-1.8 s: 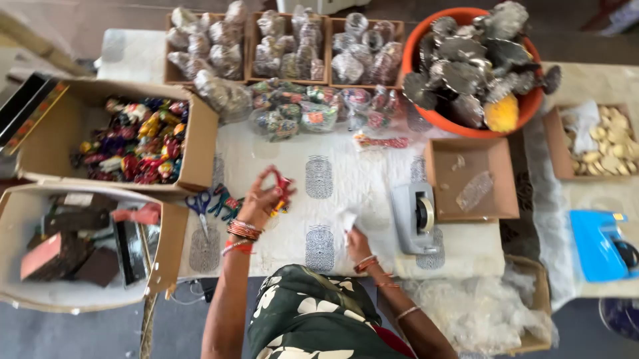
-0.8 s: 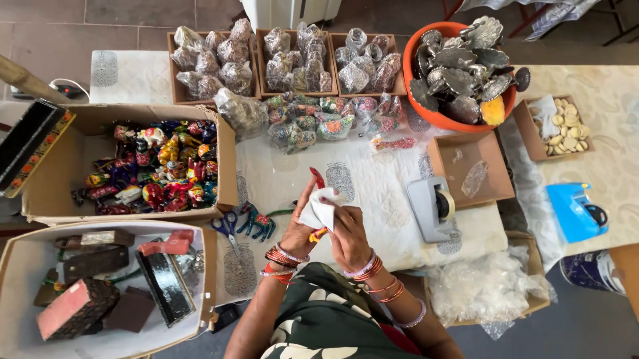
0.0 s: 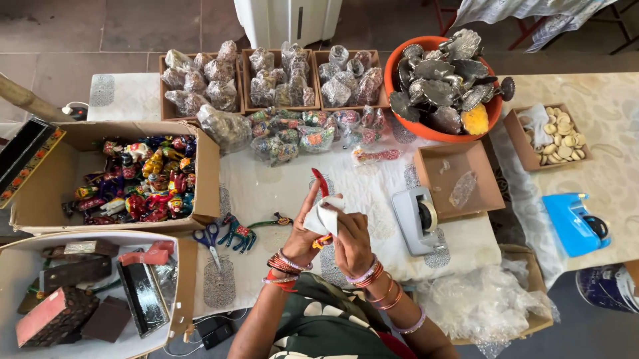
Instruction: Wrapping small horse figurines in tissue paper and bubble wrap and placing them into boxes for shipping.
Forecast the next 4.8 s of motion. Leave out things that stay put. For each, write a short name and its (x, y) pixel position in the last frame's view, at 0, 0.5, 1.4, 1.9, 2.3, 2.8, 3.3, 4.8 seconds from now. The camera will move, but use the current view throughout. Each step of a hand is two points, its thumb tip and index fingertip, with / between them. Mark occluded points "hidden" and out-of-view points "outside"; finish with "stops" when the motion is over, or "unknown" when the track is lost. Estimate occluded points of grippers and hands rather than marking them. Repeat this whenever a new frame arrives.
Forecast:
red and yellow painted figurine: (323, 207) (337, 190) (302, 192) (302, 202) (315, 220) (302, 210) (315, 230) (316, 238)
white tissue cloth: (323, 216) (340, 213) (310, 213) (315, 215) (325, 208) (302, 224) (307, 211) (316, 221)
left hand: (331, 230)/(319, 181) (346, 221)/(330, 169) (296, 195)/(300, 181) (315, 210)/(309, 190) (315, 213)/(312, 204) (299, 205)/(300, 191) (306, 209)/(302, 193) (302, 209)/(307, 202)
right hand: (335, 230)/(328, 211) (348, 228)/(344, 209) (321, 226)/(312, 211) (320, 227)/(315, 210) (330, 221)/(324, 204) (318, 235)/(309, 216) (326, 222)/(316, 200) (329, 226)/(312, 219)

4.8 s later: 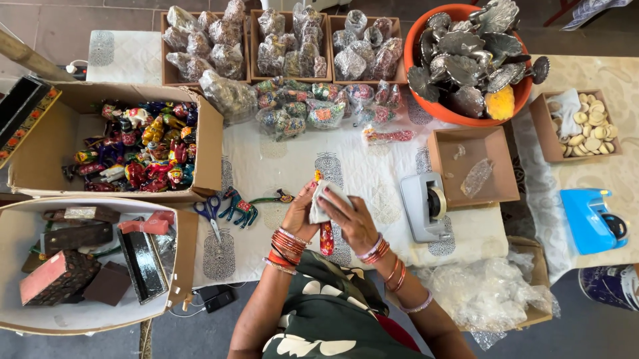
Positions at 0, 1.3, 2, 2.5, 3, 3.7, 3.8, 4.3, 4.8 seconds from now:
red and yellow painted figurine: (323, 219) (312, 200) (312, 200) (317, 199) (329, 209) (340, 206) (337, 206) (328, 203) (327, 201)
white tissue cloth: (326, 202) (323, 207) (324, 206) (322, 209) (330, 202) (332, 192) (331, 190) (340, 196) (342, 209)
left hand: (312, 188)/(318, 182) (313, 195)/(321, 188) (312, 196)/(312, 195) (315, 195)/(315, 194) (333, 215)/(332, 202) (339, 218)/(337, 202) (335, 213)/(336, 198) (328, 208)/(326, 193) (326, 208)/(324, 193)
right hand: (338, 209)/(321, 201) (339, 226)/(320, 212) (345, 216)/(333, 199) (344, 229)/(330, 209) (346, 217)/(336, 200) (349, 208)/(343, 194) (346, 207)/(338, 197) (352, 207)/(345, 191) (349, 212)/(340, 198)

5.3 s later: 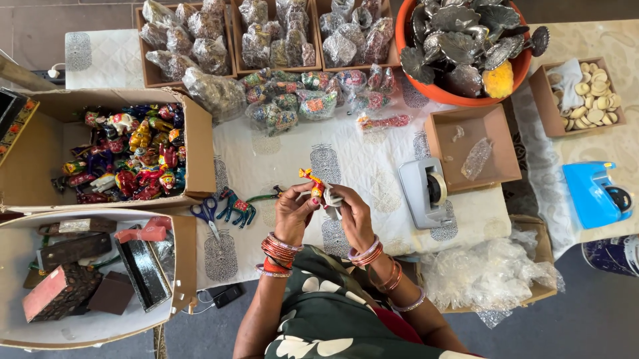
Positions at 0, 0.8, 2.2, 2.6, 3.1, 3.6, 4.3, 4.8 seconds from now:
red and yellow painted figurine: (316, 192) (325, 196) (310, 187) (301, 189) (303, 190) (306, 191) (322, 205) (322, 205)
white tissue cloth: (332, 200) (332, 179) (312, 189) (307, 206) (315, 206) (312, 210) (341, 226) (336, 230)
left hand: (316, 200)/(313, 186) (315, 195)/(322, 185) (302, 199)/(301, 185) (294, 193)/(297, 185) (295, 193)/(300, 186) (300, 190)/(302, 187) (310, 195)/(314, 186) (313, 195)/(317, 187)
right hand: (341, 201)/(331, 189) (343, 197)/(335, 175) (319, 205)/(310, 189) (330, 230)/(309, 209) (334, 228)/(313, 209) (333, 229)/(316, 215) (331, 212)/(331, 200) (328, 218)/(329, 211)

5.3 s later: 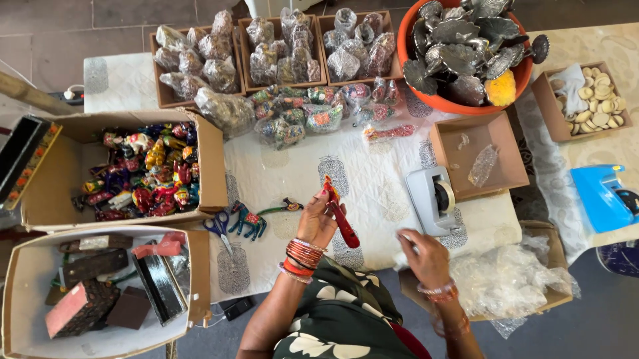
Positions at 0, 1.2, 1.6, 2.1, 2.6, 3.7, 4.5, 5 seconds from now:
red and yellow painted figurine: (336, 209) (284, 205) (275, 206) (286, 196) (299, 191) (326, 190) (303, 183) (303, 185)
white tissue cloth: (402, 259) (292, 223) (283, 221) (295, 214) (304, 214) (331, 213) (322, 203) (326, 203)
left hand: (324, 194)/(326, 191) (278, 209)/(279, 200) (273, 211)/(268, 203) (288, 199)/(284, 194) (297, 190)/(297, 185) (322, 194)/(323, 186) (293, 186)/(298, 174) (288, 184)/(297, 174)
right hand: (399, 238)/(399, 232) (306, 236)/(289, 225) (295, 230)/(284, 219) (309, 228)/(299, 216) (320, 230)/(309, 219) (344, 224)/(338, 211) (335, 224)/(326, 214) (339, 225)/(329, 213)

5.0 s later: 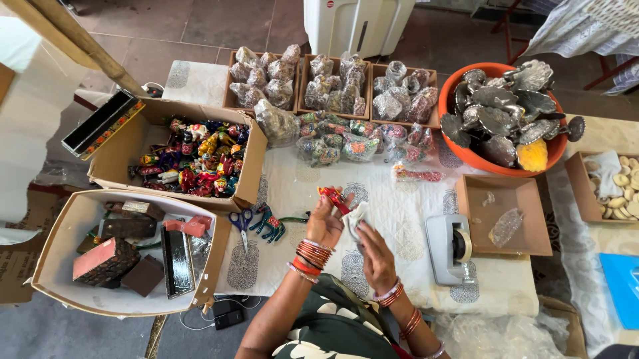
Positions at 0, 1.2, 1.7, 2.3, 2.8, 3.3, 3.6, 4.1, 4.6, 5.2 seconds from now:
red and yellow painted figurine: (336, 200) (346, 206) (345, 204) (346, 205) (354, 207) (361, 213) (355, 212) (365, 209) (359, 210) (347, 214)
white tissue cloth: (356, 219) (349, 221) (344, 223) (344, 232) (349, 226) (359, 227) (358, 229) (354, 225) (357, 226) (353, 236)
left hand: (323, 196)/(333, 189) (333, 206)/(349, 198) (335, 211)/(336, 206) (336, 205)/(339, 200) (341, 213)/(347, 207) (350, 220)/(353, 212) (344, 216)/(348, 210) (348, 223)/(348, 213) (345, 215)/(350, 209) (337, 212)/(344, 208)
right hand: (363, 244)/(357, 229) (356, 246)/(357, 221) (354, 242)/(356, 216) (353, 256)/(355, 226) (358, 242)/(367, 215) (361, 238)/(363, 218) (356, 248)/(359, 220) (363, 242)/(363, 215) (360, 241)/(363, 216) (359, 255)/(358, 229)

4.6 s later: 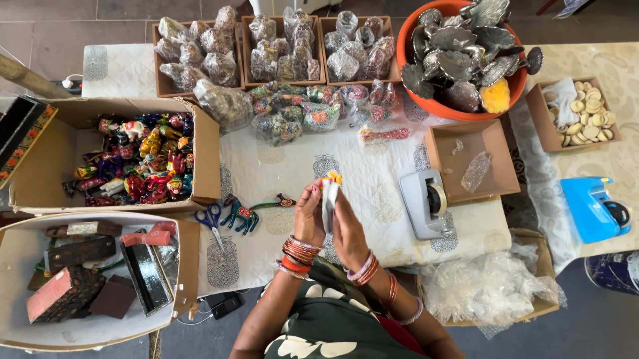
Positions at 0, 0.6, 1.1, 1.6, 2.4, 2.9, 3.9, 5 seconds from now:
red and yellow painted figurine: (329, 182) (318, 187) (326, 183) (315, 191) (337, 213) (334, 211) (326, 204) (328, 221)
white tissue cloth: (329, 200) (327, 211) (326, 204) (320, 212) (338, 169) (338, 168) (333, 202) (330, 181)
left hand: (315, 190)/(320, 182) (307, 187)/(314, 182) (312, 193)/(320, 185) (307, 192)/(310, 187) (328, 199)/(326, 190) (328, 200)/(324, 189) (313, 193)/(319, 185) (321, 199)/(329, 189)
right hand: (335, 214)/(334, 189) (337, 228)/(331, 202) (333, 217)/(331, 190) (336, 234)/(324, 210) (339, 194)/(334, 172) (342, 195)/(338, 166) (341, 215)/(338, 192) (344, 206)/(337, 178)

